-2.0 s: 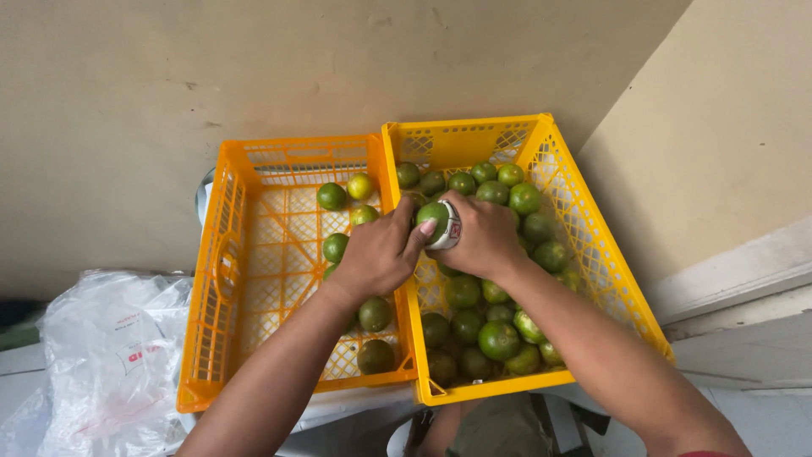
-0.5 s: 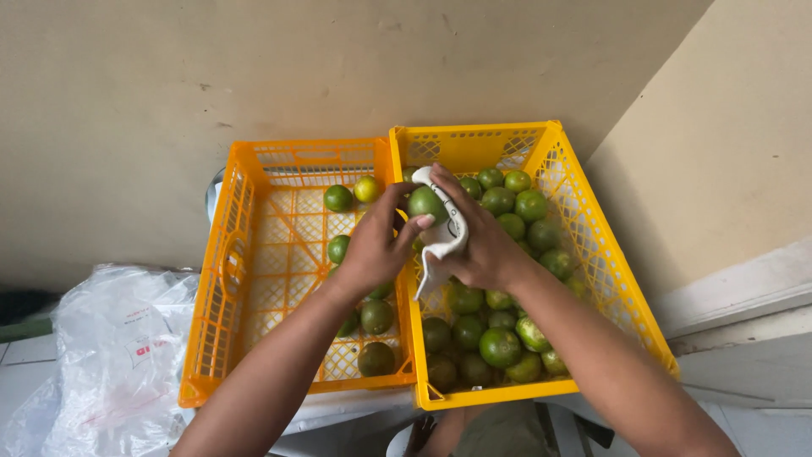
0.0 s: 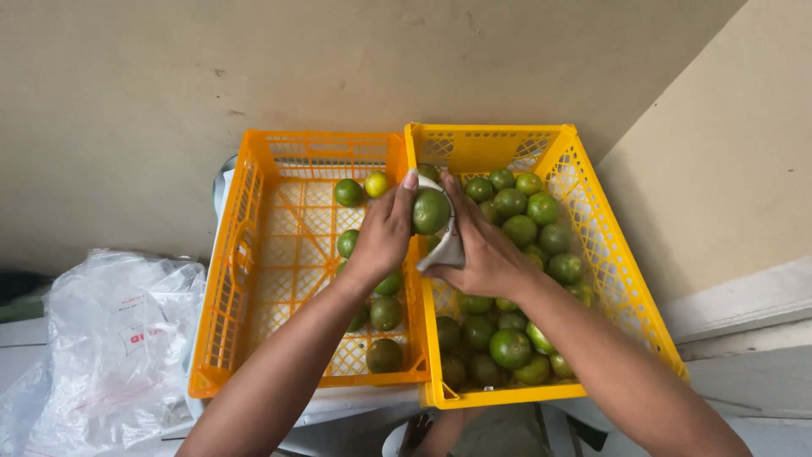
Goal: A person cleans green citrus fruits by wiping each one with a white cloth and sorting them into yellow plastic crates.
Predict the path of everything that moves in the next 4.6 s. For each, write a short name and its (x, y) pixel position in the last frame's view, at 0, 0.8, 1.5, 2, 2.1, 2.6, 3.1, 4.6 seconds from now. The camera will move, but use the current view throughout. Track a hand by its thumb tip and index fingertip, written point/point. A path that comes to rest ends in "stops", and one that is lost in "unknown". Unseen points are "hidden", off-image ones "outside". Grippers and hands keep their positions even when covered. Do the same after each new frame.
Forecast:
white printed cloth: (445, 241) (444, 237) (458, 248) (458, 228) (459, 229) (480, 246) (472, 250) (476, 212)
green citrus fruit: (430, 211) (428, 204) (442, 209) (438, 211) (440, 210) (351, 219) stops
left hand: (412, 174)/(429, 212) (434, 202)/(432, 195) (443, 223)/(438, 194) (412, 196)/(433, 197) (415, 196)/(431, 202) (371, 195)/(349, 217) (359, 202)/(332, 218) (438, 223)/(433, 205)
right hand: (421, 275)/(447, 175) (463, 219)/(450, 180) (468, 221)/(450, 174) (464, 216)/(444, 200) (468, 215)/(448, 200) (470, 206)/(473, 202) (448, 229)/(461, 200) (465, 226)/(464, 205)

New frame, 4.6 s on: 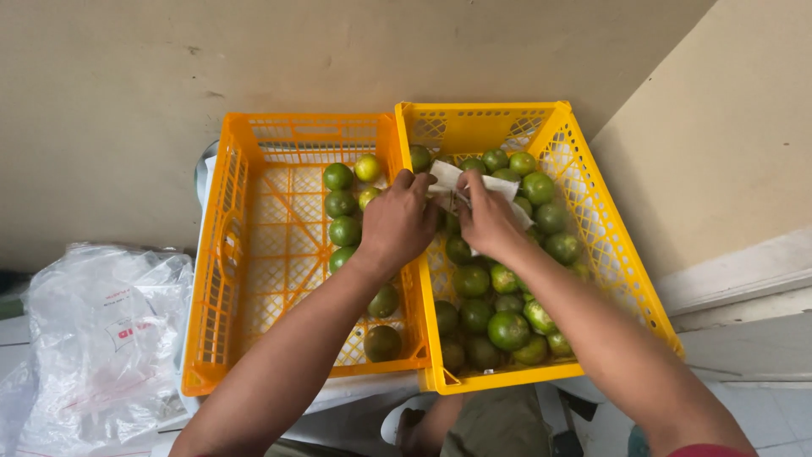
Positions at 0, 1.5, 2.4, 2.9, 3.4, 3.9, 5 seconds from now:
white printed cloth: (472, 193) (475, 155) (465, 189) (447, 193) (455, 209) (463, 203) (475, 212)
green citrus fruit: hidden (469, 180) (442, 177) (427, 177) (440, 175) (445, 179) (458, 198)
left hand: (433, 205)/(428, 187) (440, 187)/(439, 160) (428, 186)/(430, 151) (409, 172)/(428, 152) (442, 186)/(426, 137) (447, 194)/(441, 151) (465, 213)/(447, 188)
right hand: (461, 208)/(460, 187) (468, 195)/(479, 172) (459, 216)/(476, 148) (454, 206)/(446, 153) (449, 206)/(471, 154) (455, 209)/(464, 148) (444, 225)/(453, 152)

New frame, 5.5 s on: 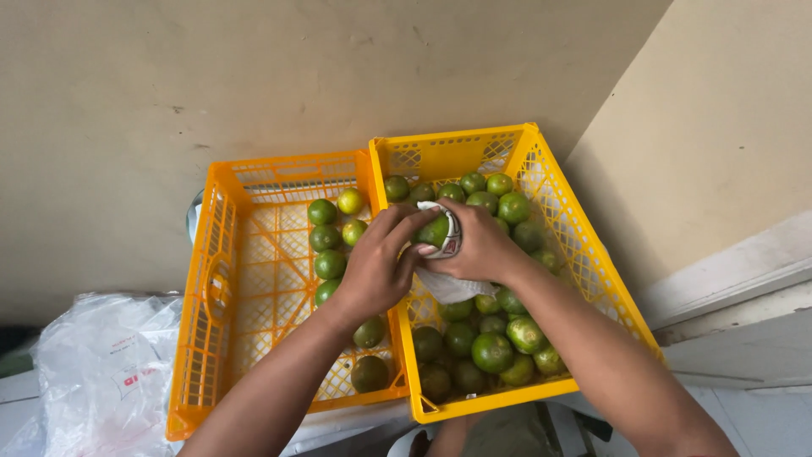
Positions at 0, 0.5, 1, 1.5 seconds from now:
white printed cloth: (449, 254) (444, 248) (451, 236) (445, 242)
left hand: (429, 244)/(435, 212) (403, 221)/(405, 211) (438, 256)/(417, 215) (429, 245)/(420, 214)
right hand: (422, 264)/(428, 223) (424, 265)/(412, 206) (418, 260)/(429, 220) (417, 254)/(418, 219)

